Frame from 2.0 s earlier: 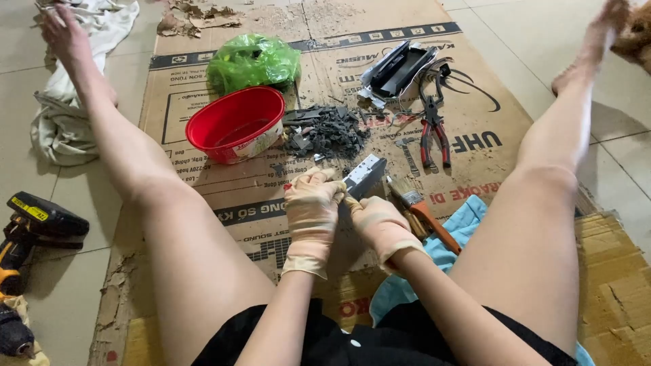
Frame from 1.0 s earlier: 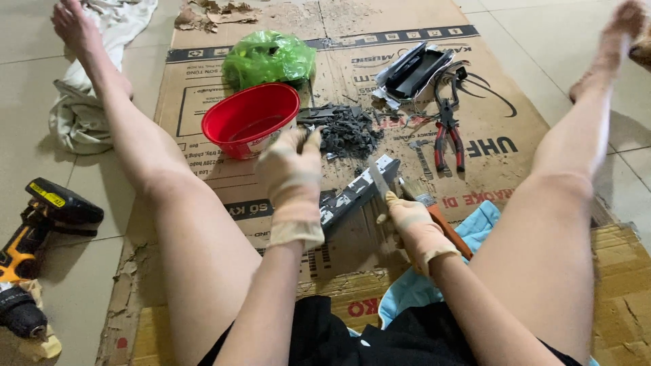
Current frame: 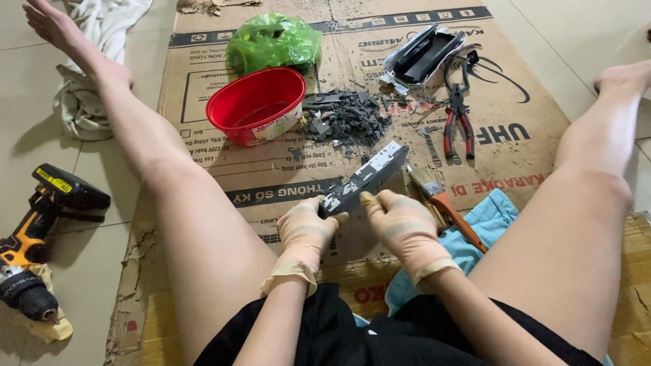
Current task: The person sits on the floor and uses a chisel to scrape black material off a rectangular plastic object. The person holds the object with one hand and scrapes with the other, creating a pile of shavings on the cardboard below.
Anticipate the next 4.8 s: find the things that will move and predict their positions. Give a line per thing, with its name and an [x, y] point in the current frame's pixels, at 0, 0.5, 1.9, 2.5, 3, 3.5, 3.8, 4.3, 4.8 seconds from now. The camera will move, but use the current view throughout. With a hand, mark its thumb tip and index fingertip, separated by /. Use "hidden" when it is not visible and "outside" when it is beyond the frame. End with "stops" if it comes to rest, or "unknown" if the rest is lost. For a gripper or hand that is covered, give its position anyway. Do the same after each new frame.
metal chisel with yellow handle: [370, 200] [377, 199] [366, 203] [361, 211] [364, 214] [371, 202] [356, 212] [375, 203] [396, 195]
left hand: [336, 221]/[324, 198] [332, 221]/[323, 210] [336, 225]/[323, 215] [337, 226]/[323, 216] [338, 225]/[322, 216] [337, 223]/[322, 215] [337, 223]/[322, 216] [337, 225]/[318, 215] [337, 213]/[326, 210]
right hand: [367, 200]/[370, 209] [377, 200]/[381, 218] [367, 217]/[369, 219] [361, 224]/[364, 230] [368, 226]/[364, 236] [373, 211]/[372, 217] [360, 217]/[359, 228] [377, 213]/[375, 219] [402, 201]/[400, 206]

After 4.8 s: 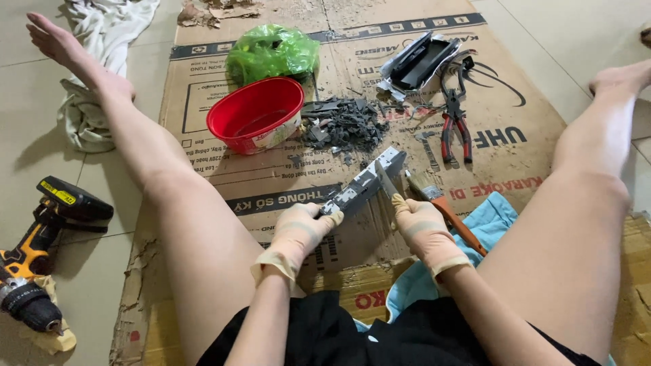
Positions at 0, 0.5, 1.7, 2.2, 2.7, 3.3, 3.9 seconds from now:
metal chisel with yellow handle: [396, 198] [389, 196] [329, 232] [340, 214] [339, 213] [343, 213] [344, 220]
left hand: [337, 217]/[326, 215] [308, 185]/[276, 155] [324, 234]/[315, 231] [314, 220]/[307, 237] [315, 231]/[315, 236] [314, 215]/[311, 239] [339, 237]/[317, 233]
right hand: [402, 204]/[400, 208] [396, 206]/[391, 206] [334, 237]/[339, 253] [339, 217]/[346, 226] [343, 219]/[346, 224] [344, 218]/[348, 226] [349, 223]/[352, 232]

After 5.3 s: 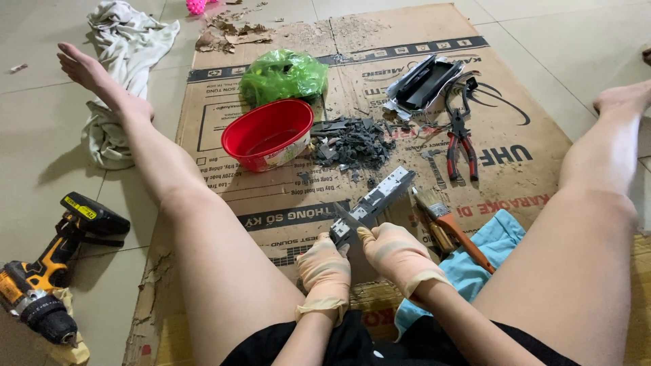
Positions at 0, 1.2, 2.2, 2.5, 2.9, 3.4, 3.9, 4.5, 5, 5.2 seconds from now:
metal chisel with yellow handle: [362, 231] [360, 229] [373, 224] [418, 186] [432, 172] [435, 179] [430, 161] [416, 179] [398, 190] [391, 208]
left hand: [333, 251]/[324, 250] [341, 243]/[321, 243] [343, 244]/[332, 237] [342, 245]/[330, 234] [341, 218]/[311, 195] [329, 218]/[307, 218] [351, 224]/[335, 206] [351, 225]/[337, 208] [351, 224]/[335, 204] [348, 223]/[337, 209]
right hand: [365, 234]/[375, 252] [363, 230]/[367, 243] [377, 234]/[378, 238] [419, 193]/[417, 200] [435, 176]/[442, 181] [441, 188]/[441, 191] [438, 168]/[438, 173] [423, 180]/[424, 187] [399, 196]/[395, 199] [393, 212]/[394, 219]

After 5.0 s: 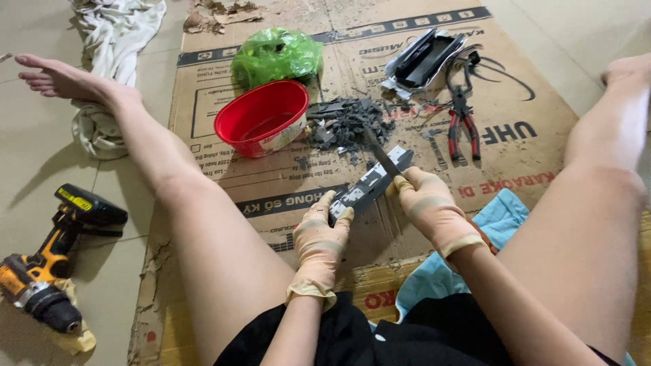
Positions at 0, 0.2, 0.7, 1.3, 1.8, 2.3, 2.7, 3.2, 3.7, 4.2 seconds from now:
metal chisel with yellow handle: [397, 178] [390, 197] [377, 208] [384, 197] [375, 203] [374, 202] [372, 206] [381, 204] [378, 207] [376, 205]
left hand: [350, 213]/[333, 194] [347, 213]/[336, 199] [346, 214]/[334, 202] [348, 215]/[334, 204] stops
right hand: [398, 184]/[394, 187] [392, 200]/[394, 208] [382, 214]/[387, 228] [392, 199]/[397, 211] [381, 203]/[387, 216] [379, 206]/[383, 219] [378, 213]/[381, 225] [389, 212]/[395, 219] [384, 217]/[384, 225] [384, 216]/[387, 221]

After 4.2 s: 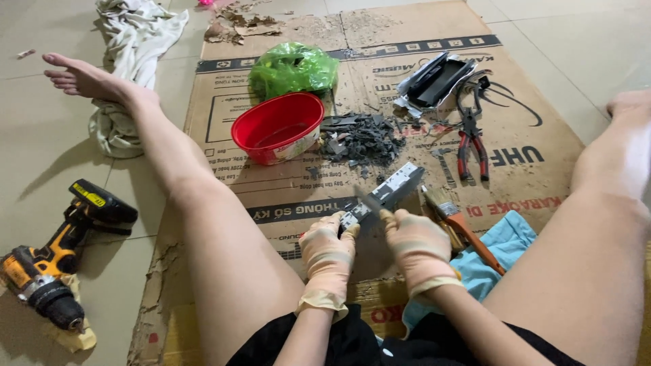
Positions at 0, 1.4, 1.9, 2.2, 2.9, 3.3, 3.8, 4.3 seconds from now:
metal chisel with yellow handle: [384, 213] [379, 215] [380, 217] [380, 215] [417, 196] [392, 215] [383, 227] [389, 231]
left hand: [356, 228]/[342, 215] [356, 229]/[340, 216] [357, 230]/[342, 217] [359, 229]/[342, 218] [354, 220]/[339, 209] [372, 196]/[347, 191] [308, 188]/[306, 193] [337, 193]/[334, 200]
right hand: [391, 225]/[394, 231] [389, 223]/[392, 230] [387, 226]/[389, 239] [390, 222]/[392, 229] [424, 203]/[420, 217] [397, 216]/[399, 210] [388, 238]/[382, 247] [381, 234]/[377, 226]

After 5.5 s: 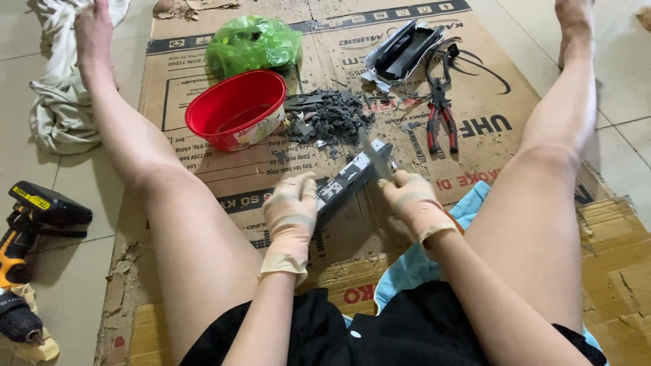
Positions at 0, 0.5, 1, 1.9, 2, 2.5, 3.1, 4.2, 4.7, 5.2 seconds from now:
metal chisel with yellow handle: [388, 178] [366, 190] [376, 201] [397, 178] [387, 174] [415, 166] [403, 173] [352, 205] [416, 172] [396, 182]
left hand: [307, 179]/[312, 173] [333, 189]/[326, 189] [317, 185]/[315, 191] [334, 195]/[326, 184] [335, 193]/[327, 185] [299, 190]/[303, 194] [284, 190]/[289, 187] [288, 190]/[291, 189] stops
right hand: [381, 186]/[385, 186] [363, 200]/[366, 189] [375, 187]/[382, 201] [396, 176]/[405, 185] [384, 182]/[393, 181] [414, 165]/[420, 174] [401, 180]/[404, 187] [350, 204]/[350, 209] [414, 176]/[425, 186] [404, 184]/[401, 198]

